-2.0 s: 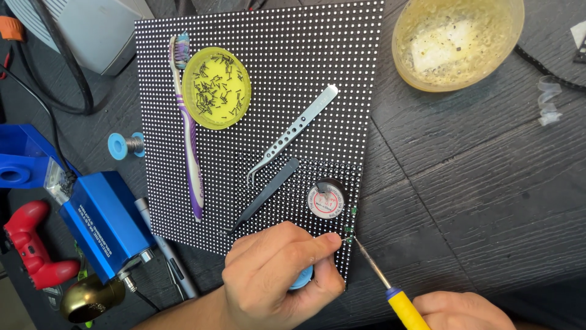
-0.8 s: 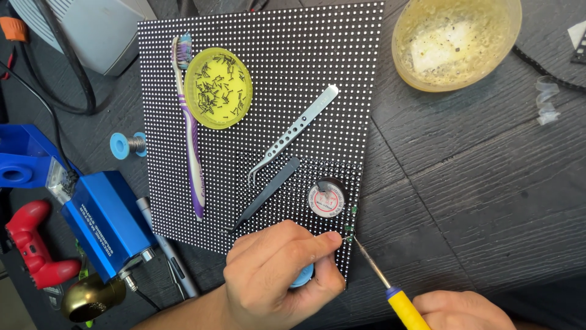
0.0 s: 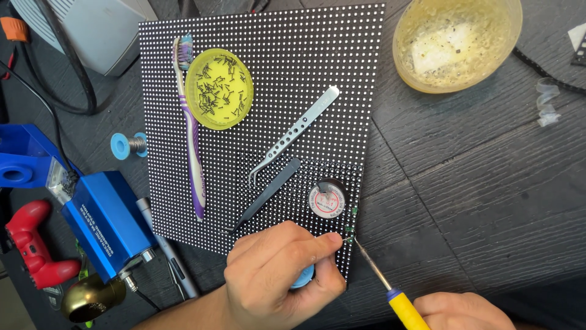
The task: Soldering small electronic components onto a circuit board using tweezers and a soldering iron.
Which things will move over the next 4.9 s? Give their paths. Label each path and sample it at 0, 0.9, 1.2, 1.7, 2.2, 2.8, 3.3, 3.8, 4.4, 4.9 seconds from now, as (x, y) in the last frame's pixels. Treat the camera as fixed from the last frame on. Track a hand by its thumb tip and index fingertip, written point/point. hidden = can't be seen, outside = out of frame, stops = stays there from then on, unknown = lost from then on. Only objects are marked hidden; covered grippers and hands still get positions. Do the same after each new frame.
yellow and blue soldering iron: (403, 304) (420, 300) (445, 313) outside outside outside outside outside outside outside
larger blue solder wire spool: (303, 276) (296, 275) (251, 273) (149, 153) (152, 158) stops
black tweezers: (268, 194) (268, 194) (268, 194) (268, 194) (268, 194) (268, 194) (268, 194) (268, 194) (268, 194) (219, 259)
left hand: (319, 240)/(334, 239) (316, 249)/(326, 250) outside/(264, 282) (149, 203)/(113, 173) outside outside outside outside (230, 285)/(217, 269) outside/(232, 317)
right hand: (419, 322)/(405, 323) outside outside outside outside outside outside outside unknown

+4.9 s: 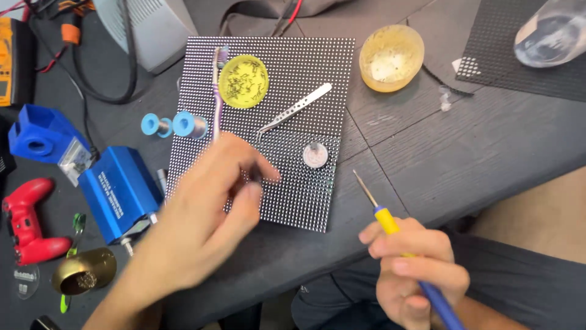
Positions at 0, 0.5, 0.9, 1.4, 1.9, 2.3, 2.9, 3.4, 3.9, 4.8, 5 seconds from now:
yellow and blue soldering iron: (396, 234) (377, 236) (369, 240) (369, 251) (369, 258) (367, 259) (366, 263) (370, 279) stops
black tweezers: (247, 176) (271, 179) (275, 190) (279, 193) stops
left hand: (253, 186)/(271, 174) (290, 176)/(289, 165) (296, 178)/(293, 167) (302, 178)/(298, 167) (304, 176)/(300, 167) stops
right hand: (424, 305)/(401, 269) (377, 267)/(379, 267) (362, 263)/(355, 258) (367, 276)/(354, 265) (369, 288)/(357, 271) (364, 290)/(356, 269) (365, 292)/(356, 274) (361, 304)/(365, 289) (367, 301)/(358, 286) (368, 306)/(357, 289) (370, 306)/(356, 291)

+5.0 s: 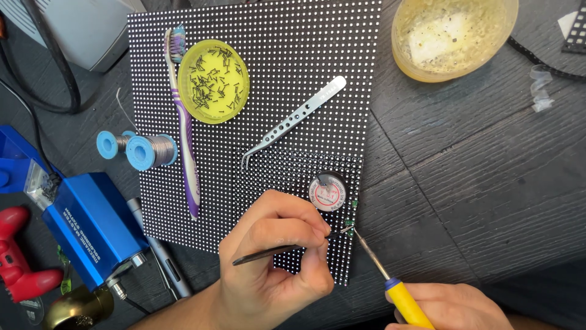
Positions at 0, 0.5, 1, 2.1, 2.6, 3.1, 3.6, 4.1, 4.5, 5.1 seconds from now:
right hand: outside/(388, 320) outside/(392, 315) outside/(391, 315) outside/(384, 320) outside/(382, 321) outside/(385, 313) outside/(393, 311) outside/(398, 308) outside/(385, 313) outside/(383, 309)

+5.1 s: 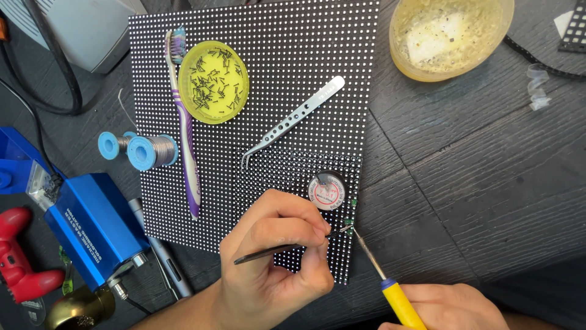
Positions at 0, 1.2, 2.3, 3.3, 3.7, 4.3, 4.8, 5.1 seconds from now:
right hand: outside/(383, 309) (408, 327)/(380, 319) outside/(382, 321) outside/(381, 323) outside/(379, 324) outside/(379, 320) stops

